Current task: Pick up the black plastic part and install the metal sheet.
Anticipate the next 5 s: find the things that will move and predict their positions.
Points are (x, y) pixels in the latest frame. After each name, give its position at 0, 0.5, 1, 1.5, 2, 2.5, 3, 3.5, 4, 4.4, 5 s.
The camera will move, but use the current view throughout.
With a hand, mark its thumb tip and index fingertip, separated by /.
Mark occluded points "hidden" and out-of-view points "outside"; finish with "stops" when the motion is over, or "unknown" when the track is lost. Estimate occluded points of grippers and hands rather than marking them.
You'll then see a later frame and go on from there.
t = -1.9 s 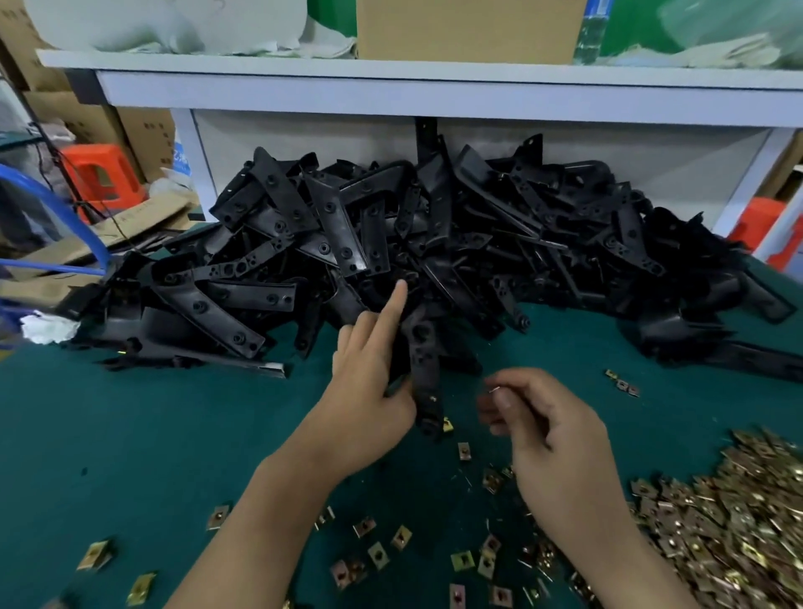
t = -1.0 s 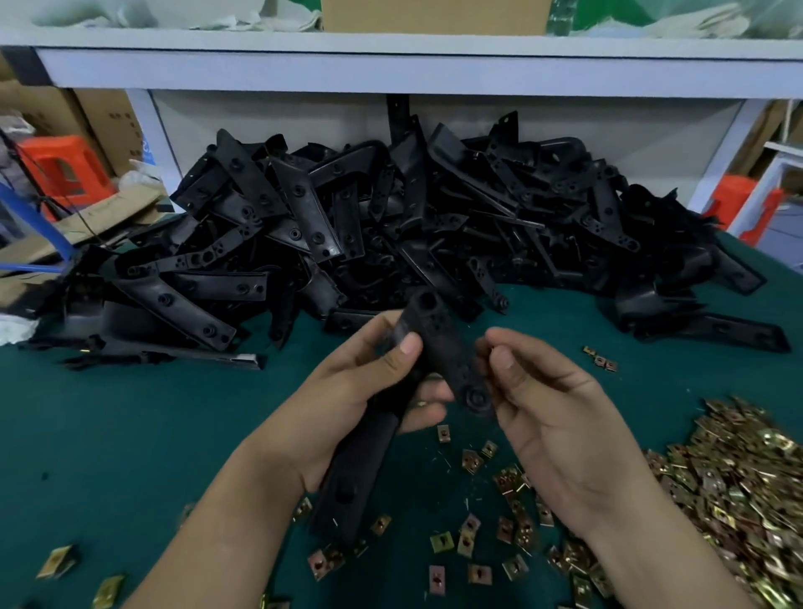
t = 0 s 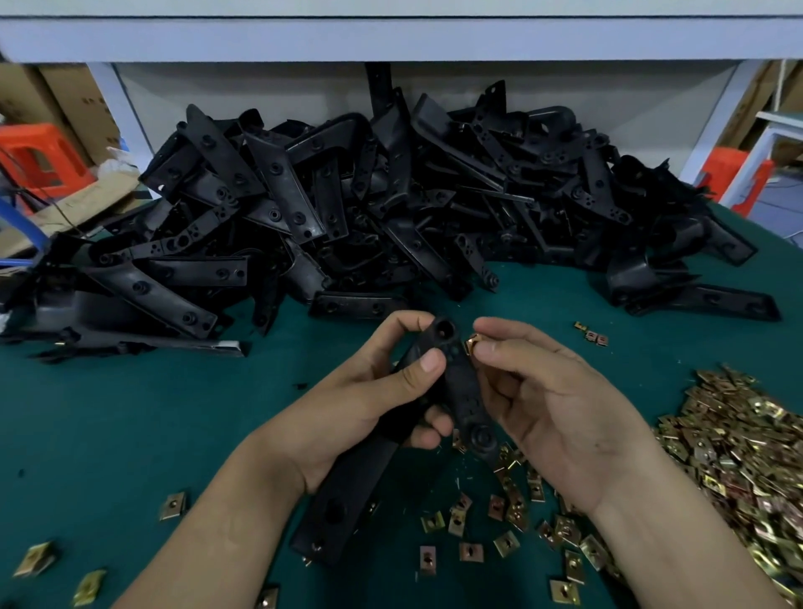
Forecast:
black angled plastic part: (401, 404) (403, 409) (384, 417) (329, 374) (344, 385) (378, 422) (382, 436) (347, 382) (351, 385) (358, 387) (365, 406)
small brass metal clip: (472, 343) (469, 352) (449, 378) (372, 302) (392, 318) (391, 315) (390, 312) (389, 310) (393, 314) (396, 319) (410, 338)
small brass metal clip: hidden hidden hidden (458, 440) hidden hidden hidden hidden (450, 360) (455, 362) (451, 380)
left hand: (444, 360)/(449, 341) (450, 366)/(449, 347) (442, 384)/(448, 372) (369, 317)/(391, 299) (391, 338)/(417, 322) (445, 387)/(451, 376) (454, 394)/(466, 388) (388, 317)/(401, 320) (403, 345)/(404, 327) (411, 375)/(409, 347) (432, 399)/(427, 366)
right hand: (487, 354)/(474, 321) (482, 365)/(474, 337) (456, 379)/(445, 342) (456, 431)/(449, 428) (467, 391)/(452, 375) (455, 375)/(432, 381) (456, 401)/(440, 401) (458, 381)/(453, 368) (470, 363)/(452, 350) (467, 362)/(455, 353) (452, 355)/(448, 392)

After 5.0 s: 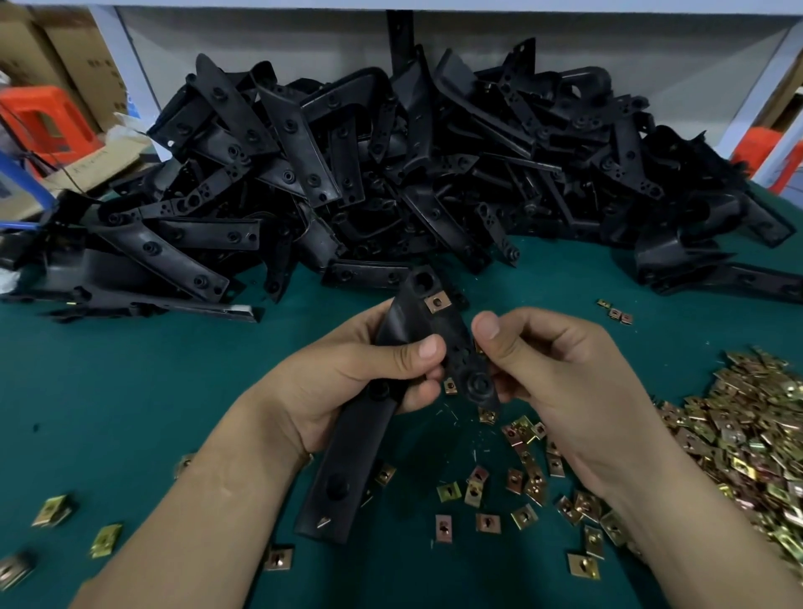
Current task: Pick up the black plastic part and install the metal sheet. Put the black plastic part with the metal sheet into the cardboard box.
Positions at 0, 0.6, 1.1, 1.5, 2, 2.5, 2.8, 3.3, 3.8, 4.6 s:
black angled plastic part: (386, 370) (392, 380) (390, 346) (425, 327) (802, 419) outside hidden hidden hidden hidden
black angled plastic part: (371, 274) (371, 274) (371, 274) (371, 274) (371, 274) (371, 274) (371, 274) (371, 274) (449, 265) (391, 148)
small brass metal clip: (437, 301) (451, 319) (430, 277) (459, 256) outside hidden hidden hidden hidden hidden
small brass metal clip: (478, 348) (468, 332) (461, 320) (499, 296) outside hidden hidden hidden hidden hidden
small brass metal clip: hidden hidden hidden hidden hidden hidden hidden hidden (550, 444) (586, 419)
left hand: (459, 366)/(452, 333) (454, 372)/(463, 335) (440, 318)/(445, 300) (452, 336)/(465, 288) (780, 469)/outside unknown
right hand: (481, 320)/(473, 360) (458, 354)/(480, 394) (459, 357)/(447, 321) (497, 312)/(493, 279) outside unknown

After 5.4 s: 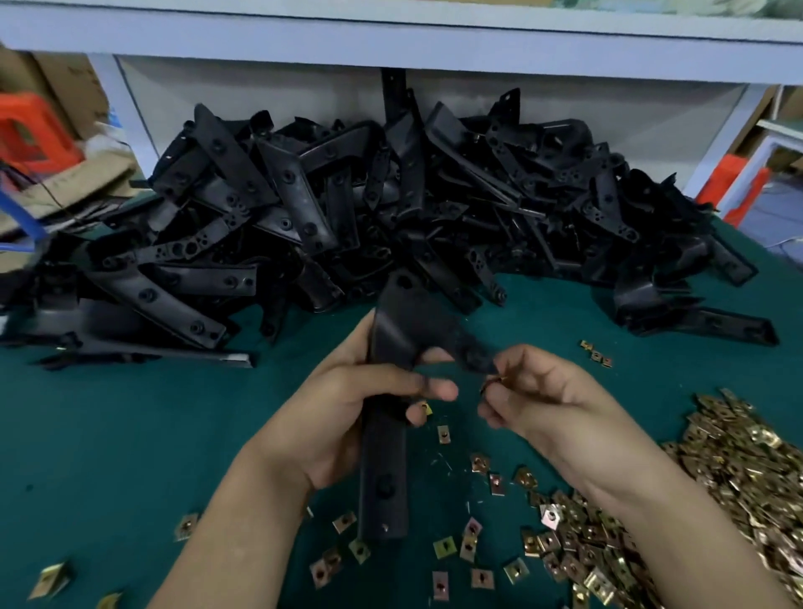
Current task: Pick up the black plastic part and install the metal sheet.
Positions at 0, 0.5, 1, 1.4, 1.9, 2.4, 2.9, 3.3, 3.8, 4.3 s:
black angled plastic part: (391, 370) (395, 388) (405, 411) (407, 412) (410, 420) (409, 425) (415, 434) (379, 385) (380, 388) (384, 392)
small brass metal clip: (492, 382) (503, 370) (495, 370) (491, 371) (498, 377) (491, 386) (488, 403) (431, 329) (433, 338) (437, 341)
small brass metal clip: hidden hidden hidden hidden hidden hidden hidden (502, 385) (487, 379) (486, 383)
left hand: (424, 392)/(441, 336) (443, 355)/(454, 356) (464, 376)/(471, 337) (463, 380)/(474, 342) (466, 388)/(484, 349) (467, 396)/(484, 358) (476, 407)/(496, 373) (423, 344)/(428, 306) (425, 345)/(436, 304) (449, 393)/(443, 310)
right hand: (487, 402)/(483, 386) (512, 379)/(494, 351) (517, 380)/(494, 354) (504, 382)/(471, 373) (512, 365)/(485, 385) (502, 372)/(497, 405) (493, 383)/(491, 418) (500, 403)/(476, 365) (500, 389)/(471, 366) (504, 392)/(487, 369)

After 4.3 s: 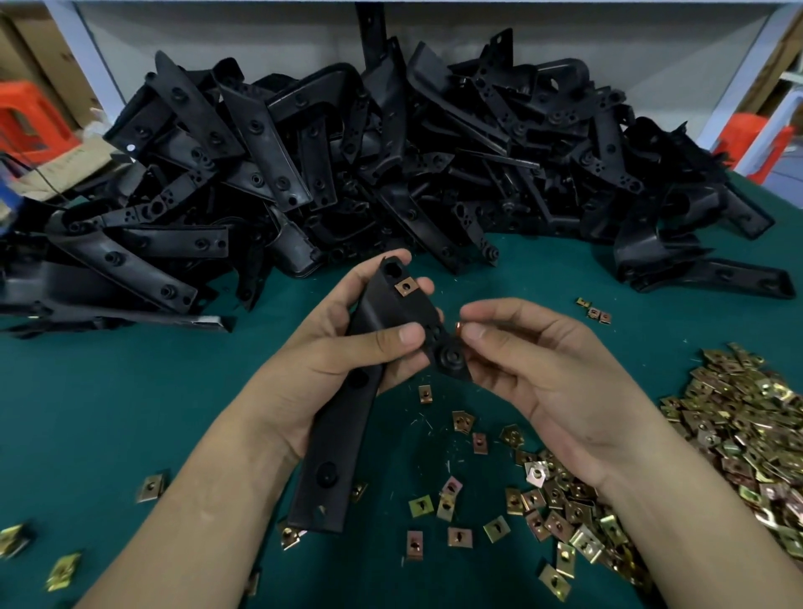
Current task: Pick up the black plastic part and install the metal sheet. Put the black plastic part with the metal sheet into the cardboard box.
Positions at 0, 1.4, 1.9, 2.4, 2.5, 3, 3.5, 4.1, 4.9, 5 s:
black angled plastic part: (366, 355) (392, 368) (525, 308) outside outside hidden hidden hidden hidden hidden
black angled plastic part: (474, 234) (474, 234) (474, 234) (474, 234) (474, 234) (474, 234) (474, 234) (465, 239) (348, 307) (350, 310)
small brass metal clip: (406, 286) (443, 299) (627, 251) hidden hidden hidden hidden hidden hidden hidden
small brass metal clip: (459, 329) hidden (641, 320) hidden hidden hidden hidden hidden hidden hidden
left hand: (418, 341)/(415, 254) (445, 359)/(438, 274) (535, 354)/(556, 247) unknown
right hand: (477, 337)/(461, 315) (473, 351)/(450, 305) (595, 319)/(633, 254) outside outside outside (492, 340)/(520, 280) (470, 273)/(473, 252) (456, 425)/(455, 380) (451, 438)/(449, 402)

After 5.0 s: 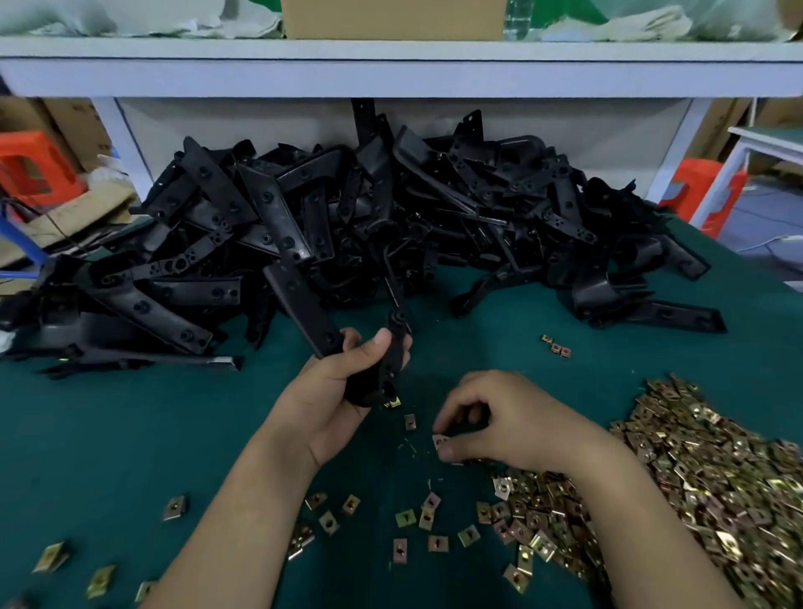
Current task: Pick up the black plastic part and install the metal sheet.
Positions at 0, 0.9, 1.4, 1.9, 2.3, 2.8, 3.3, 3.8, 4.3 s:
black angled plastic part: (345, 352) (356, 360) (359, 362) (363, 361) (369, 366) (371, 370) (355, 364) (343, 355) (345, 355)
small brass metal clip: (442, 442) (445, 398) (443, 356) (435, 357) (427, 352) (417, 346) (408, 340) (398, 329) (400, 327)
small brass metal clip: hidden hidden hidden hidden hidden hidden hidden (443, 393) (421, 366)
left hand: (387, 338)/(353, 347) (405, 349)/(366, 363) (404, 346)/(366, 360) (399, 342)/(383, 339) (411, 353)/(373, 370) (416, 363)/(369, 372) (394, 342)/(384, 336) (386, 345)/(353, 351) (387, 346)/(355, 352)
right hand: (430, 459)/(429, 429) (434, 407)/(429, 407) (444, 369)/(438, 349) (443, 356)/(431, 356) (439, 356)/(430, 372) (435, 368)/(432, 389) (455, 346)/(446, 372) (442, 381)/(429, 379) (427, 377)/(416, 355)

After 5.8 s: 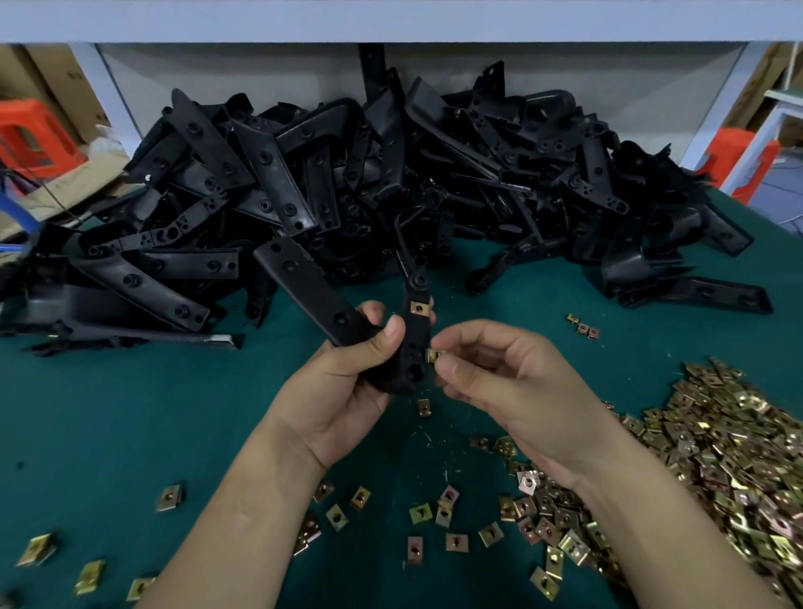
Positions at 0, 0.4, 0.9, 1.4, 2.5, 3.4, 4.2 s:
black angled plastic part: (358, 337) (356, 336) (357, 336) (358, 339) (359, 340) (365, 340) (578, 353)
small brass metal clip: (419, 308) (419, 305) (417, 304) (416, 304) (418, 304) (435, 312) (668, 324)
small brass metal clip: (433, 355) (428, 350) (429, 348) (430, 350) (429, 351) (440, 355) (676, 382)
left hand: (406, 328)/(386, 322) (404, 326)/(377, 329) (400, 324)/(369, 334) (407, 328)/(368, 336) (406, 331)/(368, 339) (423, 330)/(382, 347) (548, 331)/(530, 277)
right hand: (442, 368)/(430, 351) (439, 342)/(426, 364) (438, 339)/(422, 359) (436, 342)/(425, 361) (436, 342)/(421, 362) (418, 362)/(449, 311) (650, 379)/(666, 336)

